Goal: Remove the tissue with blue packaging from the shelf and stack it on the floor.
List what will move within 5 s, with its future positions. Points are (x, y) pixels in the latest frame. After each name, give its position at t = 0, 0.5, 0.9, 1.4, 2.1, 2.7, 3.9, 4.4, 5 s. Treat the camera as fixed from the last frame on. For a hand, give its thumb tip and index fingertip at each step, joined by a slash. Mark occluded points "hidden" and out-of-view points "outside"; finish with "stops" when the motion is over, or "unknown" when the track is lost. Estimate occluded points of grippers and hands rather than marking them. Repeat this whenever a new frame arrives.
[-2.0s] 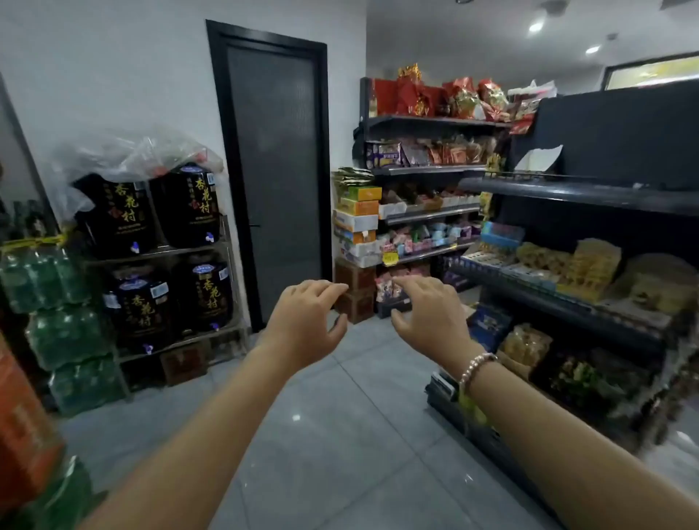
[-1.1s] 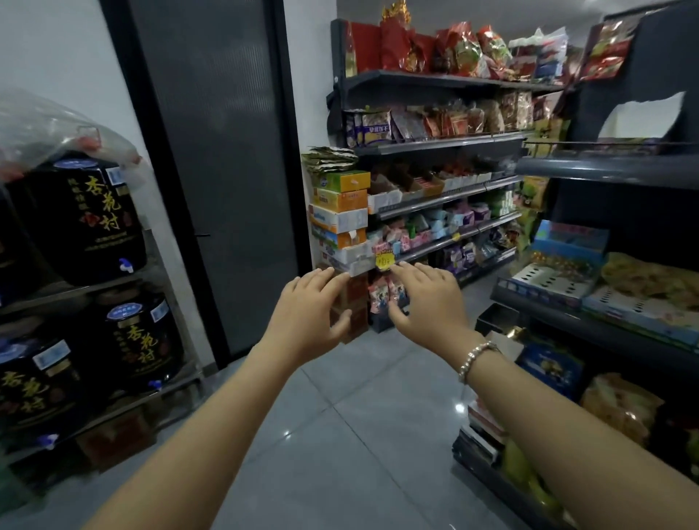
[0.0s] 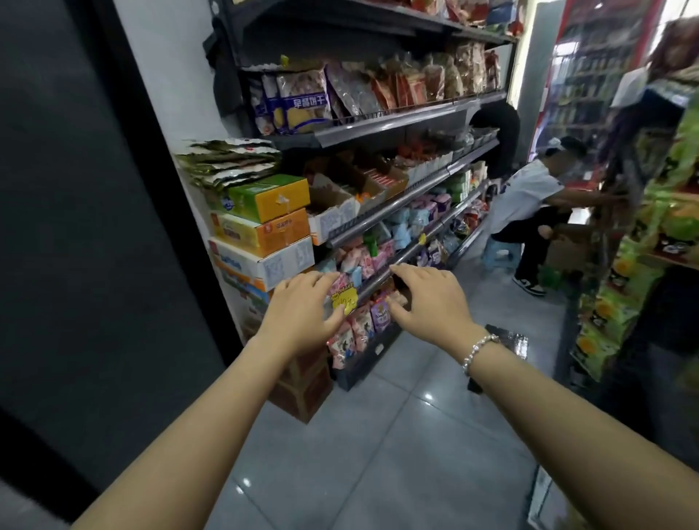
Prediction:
left hand: (342, 301)/(338, 267) (387, 217)/(383, 201) (401, 189)/(396, 179) (386, 188)/(380, 181) (375, 187)/(366, 190) (395, 192)/(385, 195) (382, 252)/(372, 249) (394, 248)/(386, 244) (389, 232)/(379, 230)
right hand: (389, 296)/(391, 264) (406, 218)/(407, 202) (416, 196)/(414, 182) (399, 189)/(395, 181) (383, 185)/(375, 186) (399, 191)/(388, 191) (384, 253)/(378, 247) (400, 247)/(395, 242) (393, 232)/(388, 229)

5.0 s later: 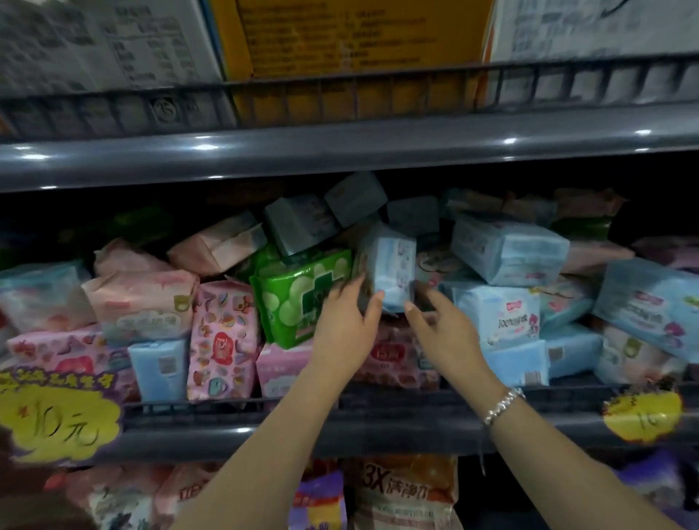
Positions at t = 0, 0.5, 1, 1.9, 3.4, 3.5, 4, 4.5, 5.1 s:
light blue tissue pack: (387, 266) (387, 257) (381, 327) (426, 312) (345, 371) (331, 408) outside outside outside
light blue tissue pack: (509, 249) (509, 249) (509, 249) (496, 250) (458, 328) (448, 365) outside outside outside
left hand: (379, 288)/(360, 266) (386, 272)/(369, 246) (357, 319)/(363, 311) (396, 272)/(400, 285) (265, 340)/(334, 335) (276, 389)/(326, 378) outside outside outside
right hand: (406, 298)/(412, 279) (398, 277)/(404, 261) (405, 335)/(404, 312) (537, 221)/(576, 231) (501, 354)/(499, 343) (497, 404)/(473, 369) outside outside outside

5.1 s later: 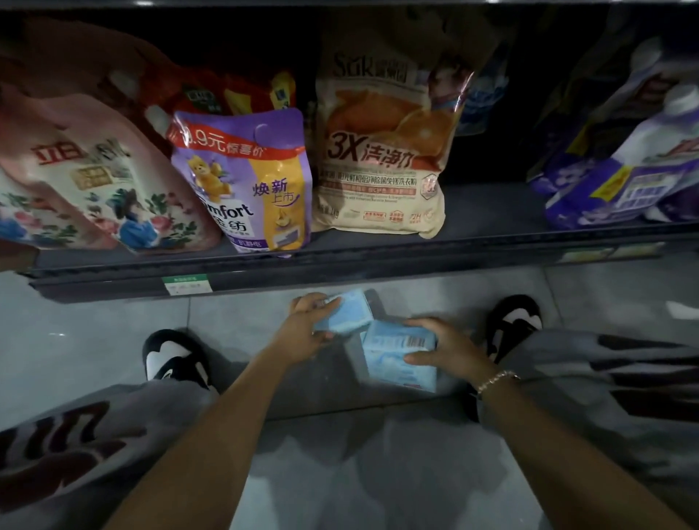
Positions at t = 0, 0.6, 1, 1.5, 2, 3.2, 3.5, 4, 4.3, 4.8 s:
light blue tissue pack: (343, 313) (335, 310) (341, 300) (341, 301) (367, 361) (367, 361) (367, 361) (367, 361) (367, 361) hidden
light blue tissue pack: (400, 354) (356, 348) (343, 334) (347, 345) stops
light blue tissue pack: hidden hidden hidden hidden hidden hidden hidden hidden (480, 43) (352, 311)
light blue tissue pack: outside outside outside outside outside outside outside hidden (499, 271) (378, 374)
left hand: (330, 336)/(327, 296) (342, 346)/(303, 336) (329, 335)/(326, 306) (326, 299)/(309, 288) (404, 123)/(398, 106) unknown
right hand: (406, 363)/(404, 326) (375, 355)/(380, 318) (359, 333)/(366, 303) (363, 309)/(372, 286) (489, 137)/(503, 101) unknown

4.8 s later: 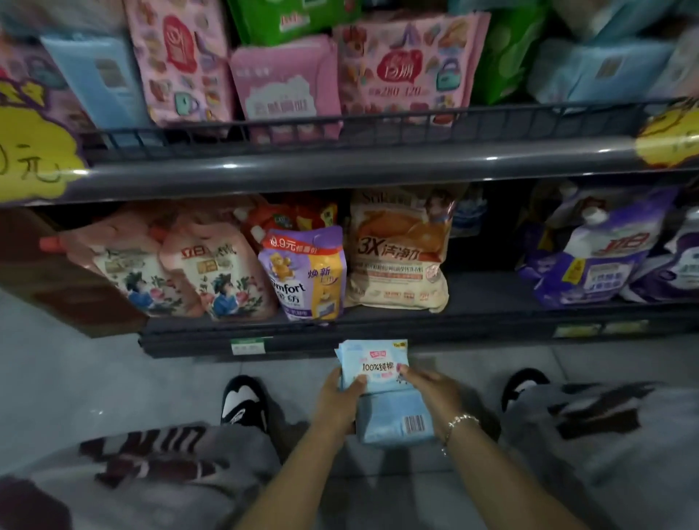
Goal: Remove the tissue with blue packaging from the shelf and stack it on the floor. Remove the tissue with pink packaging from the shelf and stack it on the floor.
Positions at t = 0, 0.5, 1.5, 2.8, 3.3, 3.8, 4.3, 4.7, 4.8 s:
light blue tissue pack: (394, 416) (390, 406) (380, 462) (372, 437) stops
left hand: (365, 377)/(359, 370) (366, 372)/(360, 370) (366, 440)/(365, 441) (355, 419)/(354, 436) (345, 368)/(350, 364) (343, 345)/(342, 354) (345, 356)/(337, 357) (365, 289)/(364, 283) (373, 259)/(376, 253)
right hand: (397, 366)/(400, 379) (391, 379)/(390, 376) (396, 426)/(396, 431) (391, 429)/(391, 433) (386, 355)/(387, 355) (389, 353)/(397, 365) (388, 355)/(397, 361) (397, 290)/(404, 287) (407, 259)/(414, 255)

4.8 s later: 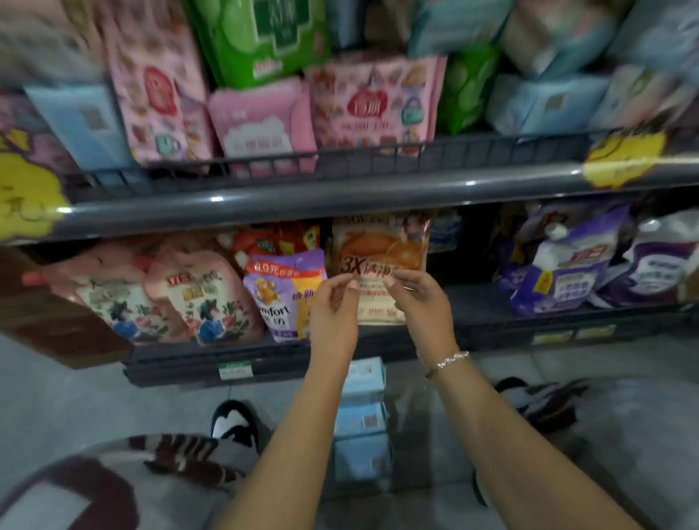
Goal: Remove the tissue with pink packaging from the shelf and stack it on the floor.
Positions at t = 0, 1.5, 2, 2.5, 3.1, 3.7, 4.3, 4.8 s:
light blue tissue pack: (661, 33) (661, 33) outside (690, 29) (601, 114) (423, 335) (366, 406) (358, 413)
pink and teal tissue pack: (450, 22) outside outside outside (472, 34) (299, 320) (295, 363) (296, 379)
left hand: (352, 281)/(354, 274) outside outside/(453, 4) outside/(505, 9) (422, 57)/(414, 67) (263, 320)/(283, 328) (274, 368)/(282, 367) (276, 388)/(283, 386)
right hand: (384, 279)/(390, 275) outside/(590, 8) outside outside (650, 57)/(689, 68) (430, 311)/(445, 307) (372, 414)/(377, 371) (369, 433)/(367, 395)

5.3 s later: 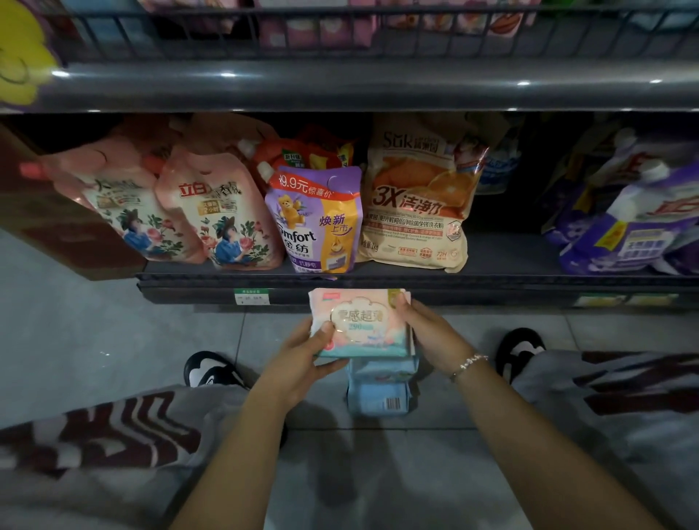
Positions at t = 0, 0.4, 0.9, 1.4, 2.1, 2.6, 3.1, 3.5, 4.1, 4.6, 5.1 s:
pink and teal tissue pack: (360, 322) (431, 305) (480, 330) (446, 334) (469, 333) (533, 358) hidden hidden hidden hidden hidden
left hand: (330, 326)/(338, 317) (395, 272)/(407, 291) (455, 310)/(454, 325) (440, 329)/(432, 334) (455, 311)/(445, 309) (547, 154)/(550, 139) outside outside outside outside outside
right hand: (392, 294)/(379, 303) (460, 291)/(453, 276) (506, 308)/(494, 321) (469, 331)/(461, 331) (487, 315)/(483, 313) (622, 156)/(629, 142) outside outside outside outside outside

